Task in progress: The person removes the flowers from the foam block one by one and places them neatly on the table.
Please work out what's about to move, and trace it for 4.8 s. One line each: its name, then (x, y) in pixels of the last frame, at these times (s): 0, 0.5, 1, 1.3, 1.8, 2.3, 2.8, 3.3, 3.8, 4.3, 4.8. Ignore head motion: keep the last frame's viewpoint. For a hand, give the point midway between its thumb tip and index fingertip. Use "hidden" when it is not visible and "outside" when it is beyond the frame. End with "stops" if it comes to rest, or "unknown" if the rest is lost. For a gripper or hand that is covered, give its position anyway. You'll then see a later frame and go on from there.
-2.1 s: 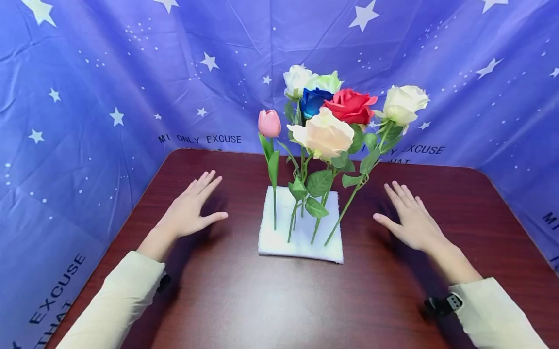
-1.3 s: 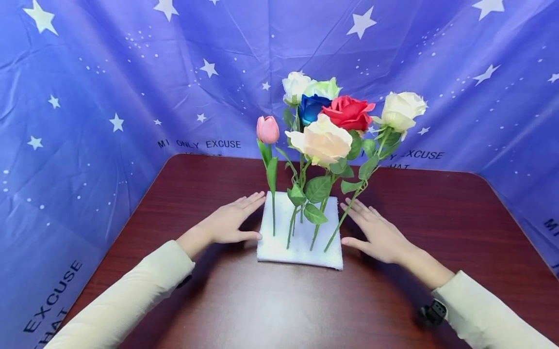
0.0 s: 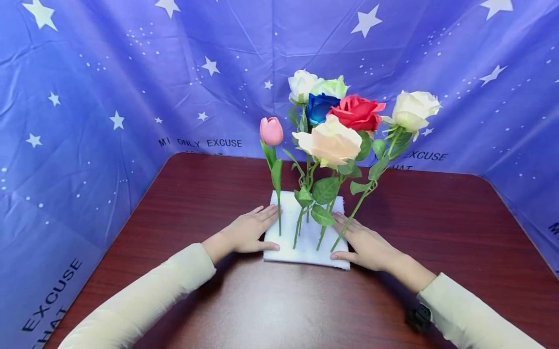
white foam block: (307, 230) (321, 225) (337, 220) (343, 219) stops
pink tulip: (276, 171) (295, 165) (316, 160) (325, 158) (327, 158) stops
peach rose: (317, 178) (336, 173) (357, 168) (367, 166) (369, 166) stops
blue rose: (320, 116) (340, 110) (363, 105) (372, 104) (376, 104) stops
right hand: (334, 239) (348, 234) (364, 228) (369, 230) stops

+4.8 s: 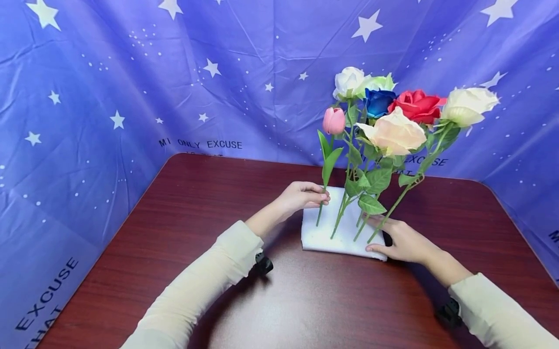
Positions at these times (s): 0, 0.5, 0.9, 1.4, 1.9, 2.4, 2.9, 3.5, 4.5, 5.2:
pink tulip: (328, 164) (331, 167) (334, 170) (335, 175) (339, 177) (327, 164) (313, 160) (264, 172) (212, 188) (201, 187)
left hand: (331, 196) (333, 200) (334, 203) (333, 206) (335, 205) (330, 198) (321, 195) (271, 203) (215, 204) (202, 201)

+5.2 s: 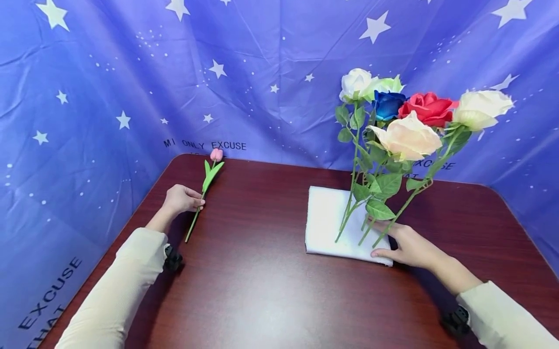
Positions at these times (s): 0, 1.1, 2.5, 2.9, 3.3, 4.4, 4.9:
peach rose: (381, 175) (381, 175) (381, 175) (381, 175) (381, 175) (375, 169) (358, 162)
left hand: (205, 202) (203, 192) (329, 202) (357, 208) (360, 213) (359, 209) (347, 202)

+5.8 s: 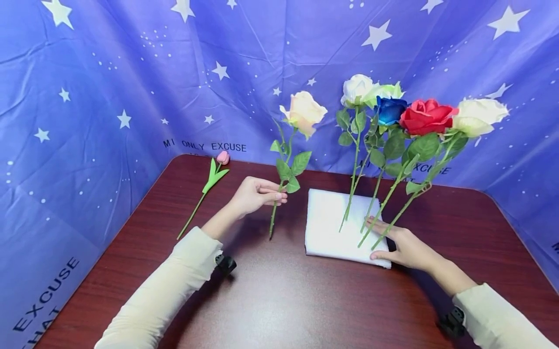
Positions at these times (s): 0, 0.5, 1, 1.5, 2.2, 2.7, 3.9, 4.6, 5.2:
peach rose: (289, 160) (258, 164) (236, 179) (226, 186) (225, 189) stops
left hand: (287, 193) (255, 193) (232, 199) (224, 204) (224, 204) (222, 200) (298, 193) (347, 196) (365, 197)

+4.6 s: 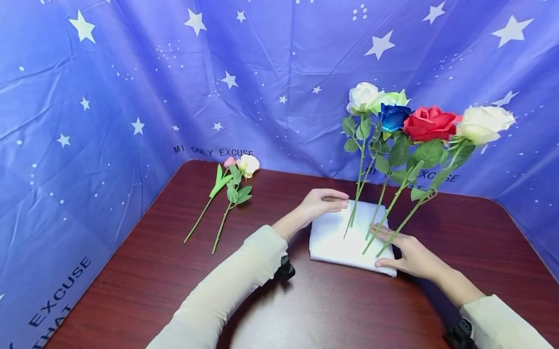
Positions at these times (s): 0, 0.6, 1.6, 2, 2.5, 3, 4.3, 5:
blue rose: (382, 142) (382, 143) (358, 149) (355, 149) (350, 148) (348, 148) stops
left hand: (352, 202) (370, 203) (359, 197) (357, 197) (355, 197) (357, 197) (352, 195) (352, 195)

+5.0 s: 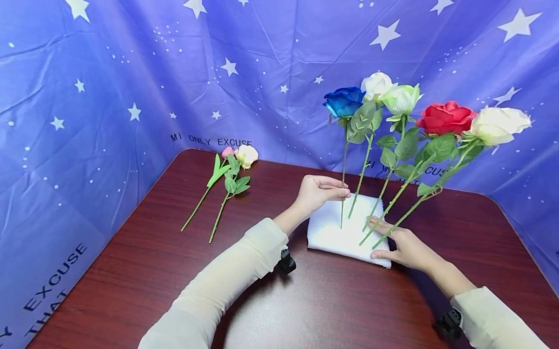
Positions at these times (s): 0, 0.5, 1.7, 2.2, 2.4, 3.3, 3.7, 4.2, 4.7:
blue rose: (346, 140) (333, 134) (283, 160) (268, 171) (262, 177) (254, 180) (248, 181) (240, 179) (242, 181)
left hand: (352, 189) (347, 176) (285, 189) (267, 198) (261, 201) (254, 199) (249, 200) (239, 200) (244, 198)
right hand: (373, 241) (373, 241) (373, 241) (379, 244) (380, 245) (384, 248) stops

